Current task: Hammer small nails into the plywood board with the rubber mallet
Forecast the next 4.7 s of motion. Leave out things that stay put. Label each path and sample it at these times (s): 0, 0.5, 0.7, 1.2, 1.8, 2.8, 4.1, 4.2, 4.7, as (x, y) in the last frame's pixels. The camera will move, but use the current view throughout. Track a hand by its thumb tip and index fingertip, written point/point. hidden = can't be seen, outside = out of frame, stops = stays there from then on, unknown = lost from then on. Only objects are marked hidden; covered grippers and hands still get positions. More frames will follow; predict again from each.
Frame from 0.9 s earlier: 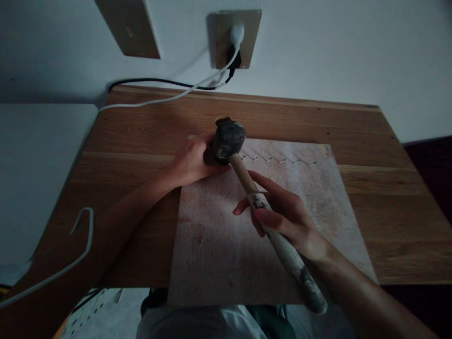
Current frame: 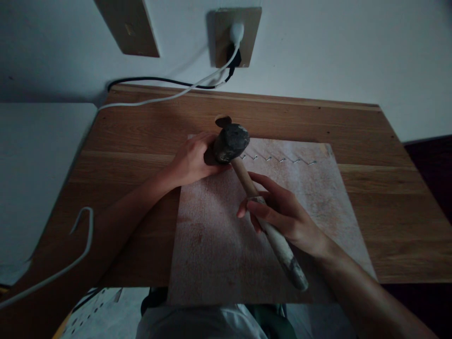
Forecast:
rubber mallet with black head and wooden handle: (253, 193) (256, 194) (256, 193) (262, 190) stops
left hand: (226, 165)/(223, 148) (228, 165)/(224, 148) (226, 165)/(223, 148) (226, 160)/(221, 149) (226, 157)/(218, 156) (228, 155)/(216, 157) stops
right hand: (245, 204)/(237, 176) (247, 200)/(240, 171) (248, 201)/(240, 172) (256, 195)/(248, 164) stops

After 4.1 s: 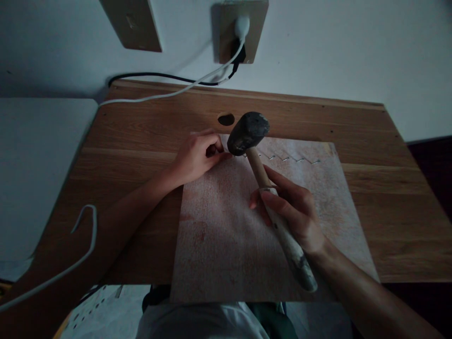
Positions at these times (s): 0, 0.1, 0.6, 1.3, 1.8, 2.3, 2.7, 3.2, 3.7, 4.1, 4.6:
rubber mallet with black head and wooden handle: (266, 188) (266, 188) (266, 189) (258, 193) (267, 190) (267, 192) (267, 191) (263, 187) (269, 187) (258, 192) (260, 191)
left hand: (229, 154)/(217, 156) (229, 154)/(217, 156) (229, 154)/(219, 157) (230, 164)/(226, 143) (233, 157)/(221, 152) (233, 159)/(223, 150) (233, 161)/(225, 144) (233, 163)/(227, 141) (231, 160)/(227, 138) (232, 163)/(229, 138) (233, 164)/(230, 141)
right hand: (260, 192)/(251, 164) (261, 192)/(252, 164) (259, 192)/(251, 164) (252, 201)/(242, 167) (262, 198)/(250, 164) (262, 202)/(249, 164) (260, 193)/(248, 163) (258, 196)/(248, 163) (264, 190)/(253, 160) (253, 198)/(241, 167) (253, 198)/(242, 167)

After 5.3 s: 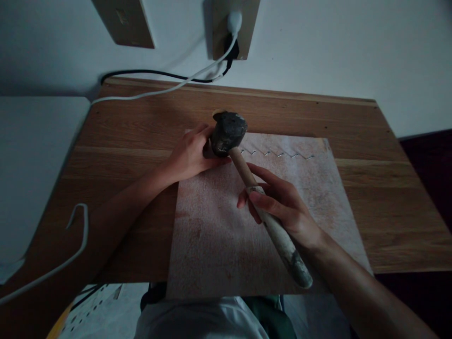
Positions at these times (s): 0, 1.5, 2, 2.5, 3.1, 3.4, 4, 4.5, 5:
rubber mallet with black head and wooden handle: (252, 186) (259, 172) (258, 187) (269, 175) (269, 220) (402, 205) stops
plywood board: (262, 205) (262, 205) (262, 205) (262, 205) (262, 205) (262, 205) (262, 208) (304, 196) (364, 189)
left hand: (227, 160)/(224, 140) (228, 159)/(223, 148) (228, 150)/(224, 149) (226, 148)/(224, 150) (225, 150)/(224, 150) (223, 145)/(222, 148) (194, 112)/(196, 118) (198, 111)/(198, 120) (200, 114)/(200, 123)
right hand: (246, 194)/(238, 166) (248, 206)/(241, 179) (257, 278)/(240, 191) (228, 230)/(248, 184) (251, 250)/(268, 214) (279, 242)/(277, 228) (149, 298)/(138, 268) (204, 248)/(190, 221) (285, 244)/(267, 223)

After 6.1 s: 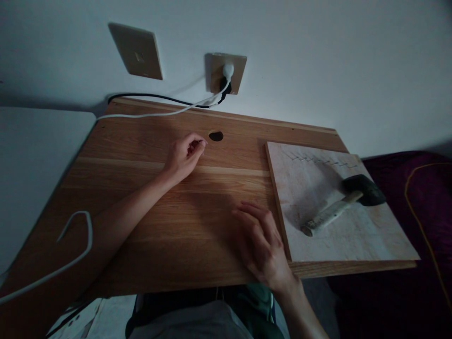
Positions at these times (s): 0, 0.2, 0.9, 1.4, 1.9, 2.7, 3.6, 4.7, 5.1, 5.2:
plywood board: (328, 198) (328, 198) (326, 198) (319, 201) (242, 223) (224, 221) stops
small metal nail: (289, 173) (289, 173) (289, 173) (289, 173) (289, 173) (279, 163) hidden hidden hidden hidden
left hand: (206, 143)/(205, 147) (206, 144)/(205, 148) (206, 144)/(205, 149) (206, 143)/(205, 147) (194, 129)/(188, 137) (206, 145)/(201, 152) (210, 155)/(206, 158) (211, 171)/(210, 175) stops
right hand: (244, 229)/(232, 212) (298, 212)/(297, 195) (379, 204)/(374, 210) (372, 203)/(363, 206) (314, 215)/(313, 211) (265, 158)/(263, 164) (254, 169)/(252, 170) (259, 169)/(253, 169) (264, 164)/(258, 165) (262, 163)/(264, 167)

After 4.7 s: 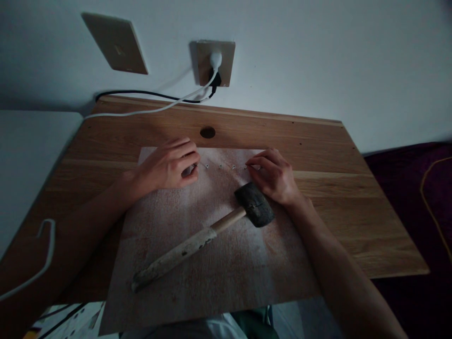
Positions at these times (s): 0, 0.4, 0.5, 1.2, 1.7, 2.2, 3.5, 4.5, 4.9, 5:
left hand: (199, 171)/(198, 175) (198, 171)/(196, 175) (198, 171)/(196, 175) (203, 166)/(197, 174) (205, 167)/(191, 169) (205, 169)/(193, 164) (205, 166)/(208, 170) (205, 167)/(207, 168) stops
right hand: (251, 168)/(245, 168) (256, 162)/(251, 163) (254, 161)/(257, 165) (257, 160)/(263, 172) (251, 166)/(247, 165) (252, 168)/(246, 166) stops

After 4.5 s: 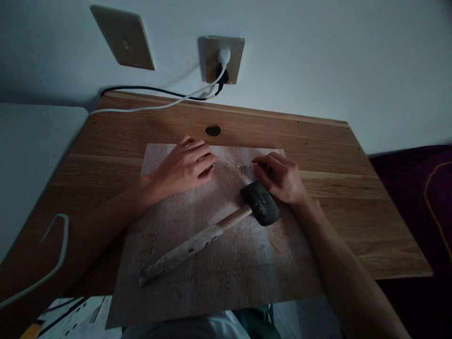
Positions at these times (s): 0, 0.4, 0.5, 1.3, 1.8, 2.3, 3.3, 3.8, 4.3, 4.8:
left hand: (211, 165)/(212, 166) (210, 164)/(210, 165) (211, 164)/(210, 165) (213, 163)/(212, 166) (212, 164)/(211, 169) (212, 168)/(214, 172) (216, 171)/(225, 170) (224, 164)/(228, 168) (228, 159)/(222, 161) (220, 169)/(215, 171)

